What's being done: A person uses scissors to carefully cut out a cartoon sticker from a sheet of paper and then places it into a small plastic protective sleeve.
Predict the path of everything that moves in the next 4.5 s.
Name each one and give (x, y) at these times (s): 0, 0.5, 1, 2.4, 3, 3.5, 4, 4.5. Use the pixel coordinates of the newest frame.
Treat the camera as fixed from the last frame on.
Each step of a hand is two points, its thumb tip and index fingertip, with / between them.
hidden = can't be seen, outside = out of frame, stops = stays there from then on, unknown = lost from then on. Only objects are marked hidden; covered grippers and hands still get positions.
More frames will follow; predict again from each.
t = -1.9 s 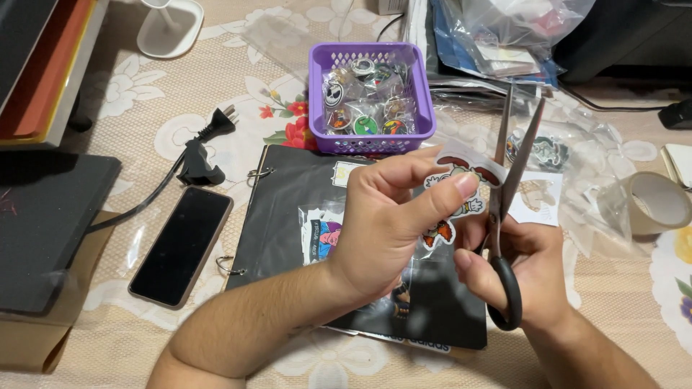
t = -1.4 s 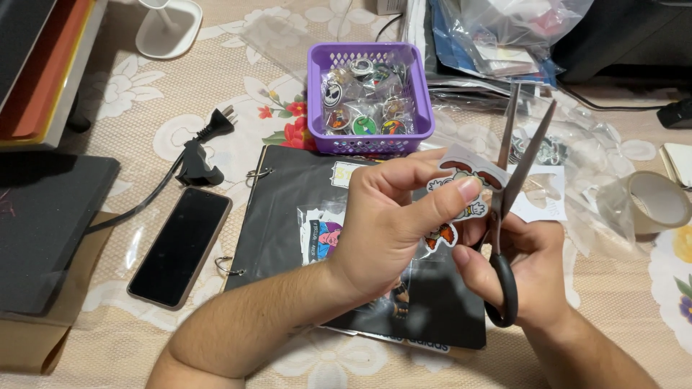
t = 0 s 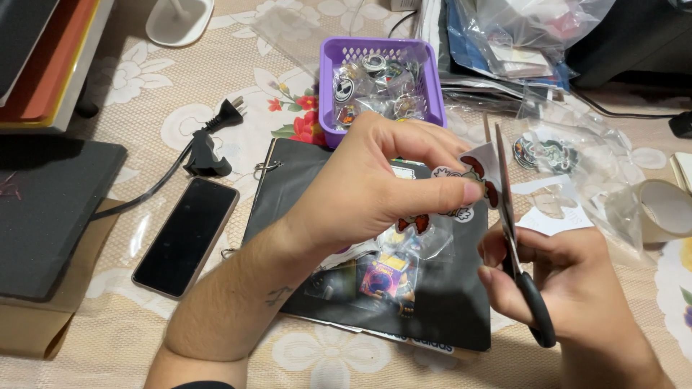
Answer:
black-handled scissors: (510, 238) (520, 221) (489, 225) (497, 221) (503, 222) (503, 230) stops
cartoon clown sticker: (450, 192) (490, 167) (463, 172) (470, 170) (471, 173) (465, 174) (465, 181) (470, 185)
white paper offcut: (546, 206) (560, 205) (535, 213) (569, 210) (583, 223) (584, 230) (576, 231) (573, 222)
left hand: (481, 194)/(474, 192) (485, 179)/(477, 159) (492, 174)/(451, 209) (507, 178)/(498, 202) (507, 185)/(504, 190) (503, 191)/(489, 187) (503, 202)/(462, 205) (511, 200)/(499, 208)
right hand: (479, 271)/(488, 272) (472, 253)/(493, 263) (446, 260)/(463, 264) (455, 250)/(472, 248) (467, 259)/(494, 245) (472, 265)/(497, 247) (468, 271)/(491, 267) (469, 269)/(484, 262)

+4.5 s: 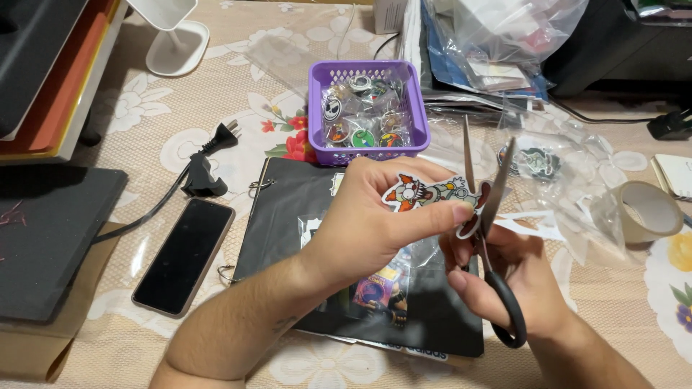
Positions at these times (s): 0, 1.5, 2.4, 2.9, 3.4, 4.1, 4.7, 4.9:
black-handled scissors: (481, 238) (484, 230) (486, 221) (485, 222) (484, 219) (482, 219) stops
cartoon clown sticker: (436, 193) (442, 200) (441, 192) (439, 188) (435, 176) (432, 158) (427, 143) (427, 140)
white paper offcut: (528, 224) (532, 232) (525, 216) (512, 198) hidden hidden hidden hidden
left hand: (473, 206)/(463, 214) (476, 203)/(465, 243) (474, 199)/(470, 230) (466, 197)/(465, 181) (460, 187)/(460, 174) (447, 169)/(443, 175) (438, 158)/(422, 180) (435, 157)/(421, 179)
right hand: (449, 274)/(464, 266) (451, 259)/(461, 228) (450, 252)/(465, 254) (447, 251)/(470, 261) (448, 248)/(467, 257) stops

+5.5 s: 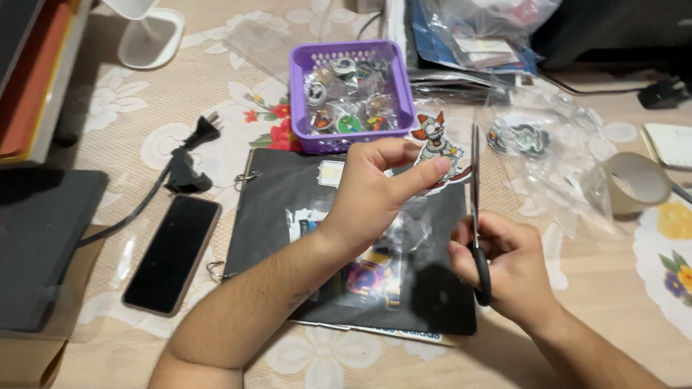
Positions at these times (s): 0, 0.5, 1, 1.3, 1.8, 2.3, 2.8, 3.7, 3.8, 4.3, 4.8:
black-handled scissors: (476, 221) (474, 233) (471, 237) (493, 219) (468, 263) (468, 255) (507, 243) stops
cartoon clown sticker: (439, 150) (445, 167) (445, 166) (443, 161) (424, 160) (472, 222) (566, 289) (580, 234) (584, 227) (532, 143) hidden
white paper offcut: hidden (441, 212) (442, 212) (458, 217) (458, 217) (458, 217) (458, 217) hidden hidden hidden hidden
clear plastic bag of cut-out stickers: (534, 151) (534, 151) (534, 151) (534, 151) (534, 151) (534, 151) (534, 151) (555, 140) (553, 140) (565, 144) (551, 142)
left hand: (446, 163)/(421, 177) (446, 179)/(440, 180) (445, 177)/(438, 179) (445, 172)/(439, 174) (427, 170)/(424, 168) (459, 232)/(459, 211) (558, 272)/(561, 247) (591, 192)/(556, 174) (562, 178)/(555, 178) (548, 190)/(542, 206) (496, 173)/(512, 161)
right hand: (450, 247)/(467, 255) (450, 253)/(459, 255) (448, 258)/(457, 259) (459, 237)/(469, 232) (455, 296)/(475, 263) (463, 292)/(472, 264) (582, 294)/(574, 273) (573, 237)/(575, 236) (572, 227)/(572, 225) (518, 165)/(522, 145) (494, 264)/(477, 226)

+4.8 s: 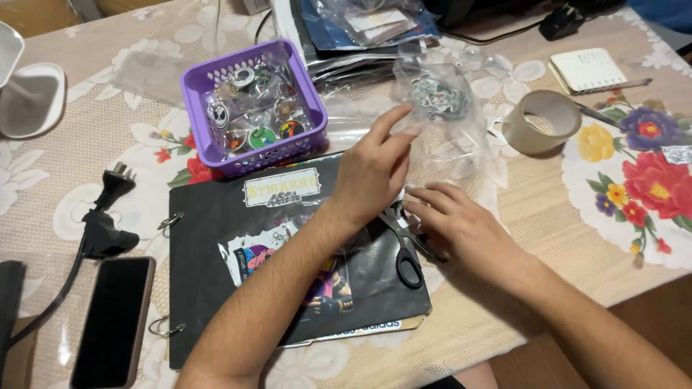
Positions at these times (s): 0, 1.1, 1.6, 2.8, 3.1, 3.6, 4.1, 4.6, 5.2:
left hand: (405, 150)/(416, 134) (372, 143)/(387, 126) (380, 150)/(394, 135) (377, 139)/(365, 101) (375, 138)/(368, 105) (380, 142)/(383, 117) (390, 150)/(397, 138) (391, 154)/(398, 140) (336, 141)/(344, 144)
right hand: (432, 235)/(406, 204) (537, 123)/(538, 120) (551, 101)/(540, 101) (424, 200)/(420, 176) (414, 192)/(420, 181) (535, 126)/(535, 124) (561, 109)/(574, 103) (539, 119)/(534, 118) (382, 280)/(376, 266)

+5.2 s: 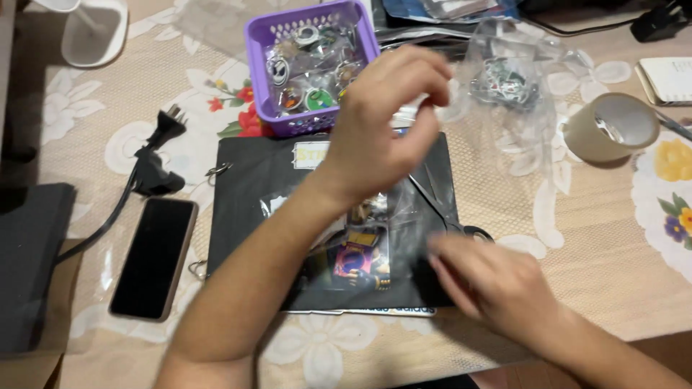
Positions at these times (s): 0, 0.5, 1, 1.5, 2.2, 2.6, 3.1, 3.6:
clear plastic sleeve of uncut stickers: (351, 216) (329, 211) (324, 213) (325, 211) (326, 207) (334, 216) (326, 216) (319, 219)
left hand: (429, 106)/(439, 109) (350, 245)/(318, 165) (345, 248)/(312, 167) (339, 243)/(304, 162) (331, 235)/(302, 158) (336, 241)/(318, 171) (342, 240)/(325, 175) (344, 238)/(323, 178)
right hand: (436, 263)/(432, 248) (397, 175)/(398, 159) (396, 200)/(404, 168) (412, 168)/(407, 181) (424, 164)/(404, 181) (382, 219)/(366, 210) (361, 237)/(340, 219) (348, 235)/(328, 221)

